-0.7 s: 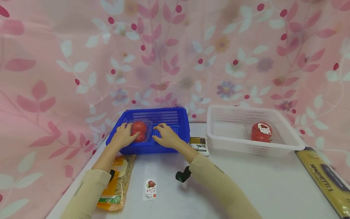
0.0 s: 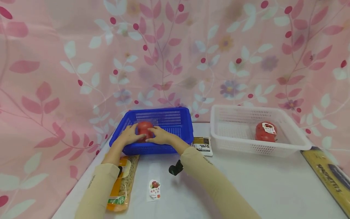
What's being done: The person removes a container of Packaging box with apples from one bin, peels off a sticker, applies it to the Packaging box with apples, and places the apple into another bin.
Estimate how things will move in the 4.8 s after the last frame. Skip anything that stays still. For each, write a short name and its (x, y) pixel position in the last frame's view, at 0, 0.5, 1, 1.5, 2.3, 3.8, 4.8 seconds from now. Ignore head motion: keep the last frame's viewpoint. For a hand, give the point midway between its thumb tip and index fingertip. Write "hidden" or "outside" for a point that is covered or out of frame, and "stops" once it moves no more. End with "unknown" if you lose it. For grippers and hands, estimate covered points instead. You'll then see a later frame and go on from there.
clear plastic box of red apples: (145, 130) (148, 129) (150, 130) (150, 130) (150, 129) (149, 123) (176, 122)
right hand: (145, 135) (148, 135) (150, 134) (149, 133) (151, 133) (150, 123) (178, 125)

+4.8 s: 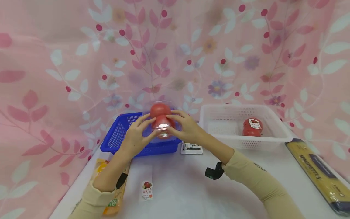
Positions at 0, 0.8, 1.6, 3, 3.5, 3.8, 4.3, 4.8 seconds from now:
clear plastic box of red apples: (161, 120) (191, 140) (196, 171) (196, 175) stops
left hand: (156, 127) (185, 153) (191, 186) (188, 192) (183, 191) (165, 176) (149, 176) (149, 184)
right hand: (165, 124) (198, 149) (204, 181) (204, 186) (203, 182) stops

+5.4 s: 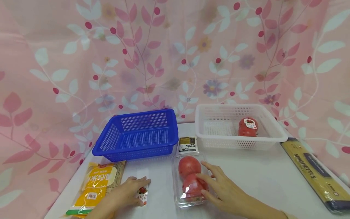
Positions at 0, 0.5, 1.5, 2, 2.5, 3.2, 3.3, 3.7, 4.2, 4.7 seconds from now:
white sticker with red fruit picture: (143, 195) (146, 196) (165, 180) (181, 181) (184, 186) (182, 184) (181, 184) (181, 183) (183, 184) (182, 188)
white backing paper strip: (144, 186) (149, 186) (168, 174) (181, 173) (179, 162) (178, 158) (177, 158) (176, 158) (175, 160) (170, 163)
left hand: (146, 195) (149, 196) (167, 178) (181, 176) (184, 179) (182, 178) (182, 178) (183, 179) (184, 180) (179, 180)
right hand: (197, 185) (198, 186) (186, 183) (181, 177) (183, 178) (185, 175) (185, 175) (185, 176) (187, 177) (188, 181)

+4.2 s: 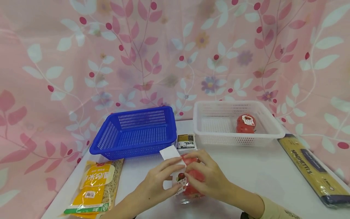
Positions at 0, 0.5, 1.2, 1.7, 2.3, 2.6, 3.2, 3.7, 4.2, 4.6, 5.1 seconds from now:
white sticker with red fruit picture: (182, 182) (180, 185) (188, 184) (188, 189) (190, 176) (191, 168) (193, 162) (192, 165) (192, 168) (193, 170) (193, 171)
white backing paper strip: (173, 159) (170, 161) (164, 163) (151, 158) (146, 182) (146, 188) (140, 184) stops
left hand: (182, 178) (177, 178) (168, 175) (160, 169) (153, 174) (152, 178) (153, 172) (183, 173) (191, 178) (188, 181) (187, 183)
right hand: (185, 175) (186, 178) (187, 183) (189, 182) (191, 170) (193, 163) (195, 159) (195, 159) (194, 161) (193, 162) (192, 164)

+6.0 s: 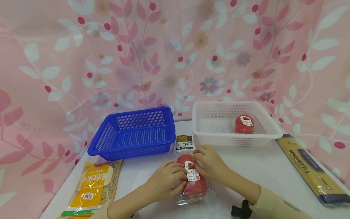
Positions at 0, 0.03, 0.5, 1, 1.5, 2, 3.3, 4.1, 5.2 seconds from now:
white sticker with red fruit picture: (192, 171) (192, 171) (190, 175) (191, 179) (191, 175) (191, 174) (192, 175) (193, 174) (196, 170)
left hand: (184, 183) (184, 182) (188, 175) (189, 185) (190, 189) (190, 193) (178, 188) (184, 187) (191, 182)
right hand: (193, 164) (192, 164) (188, 170) (189, 181) (194, 190) (194, 193) (204, 177) (201, 181) (199, 181)

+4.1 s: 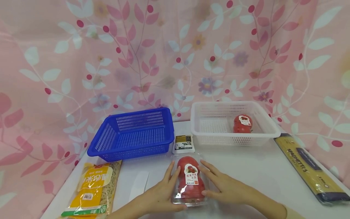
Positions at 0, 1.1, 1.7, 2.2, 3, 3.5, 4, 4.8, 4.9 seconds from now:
clear plastic box of red apples: (189, 179) (192, 174) (201, 154) (208, 139) (214, 115) (214, 114) (214, 121) stops
white sticker with red fruit picture: (191, 174) (194, 170) (203, 150) (209, 135) (216, 110) (215, 109) (215, 117) (216, 121) (216, 121)
left hand: (182, 186) (189, 182) (198, 162) (205, 146) (213, 119) (213, 117) (213, 124) stops
right hand: (199, 180) (197, 180) (205, 161) (212, 145) (216, 117) (216, 115) (216, 122) (216, 125) (216, 125)

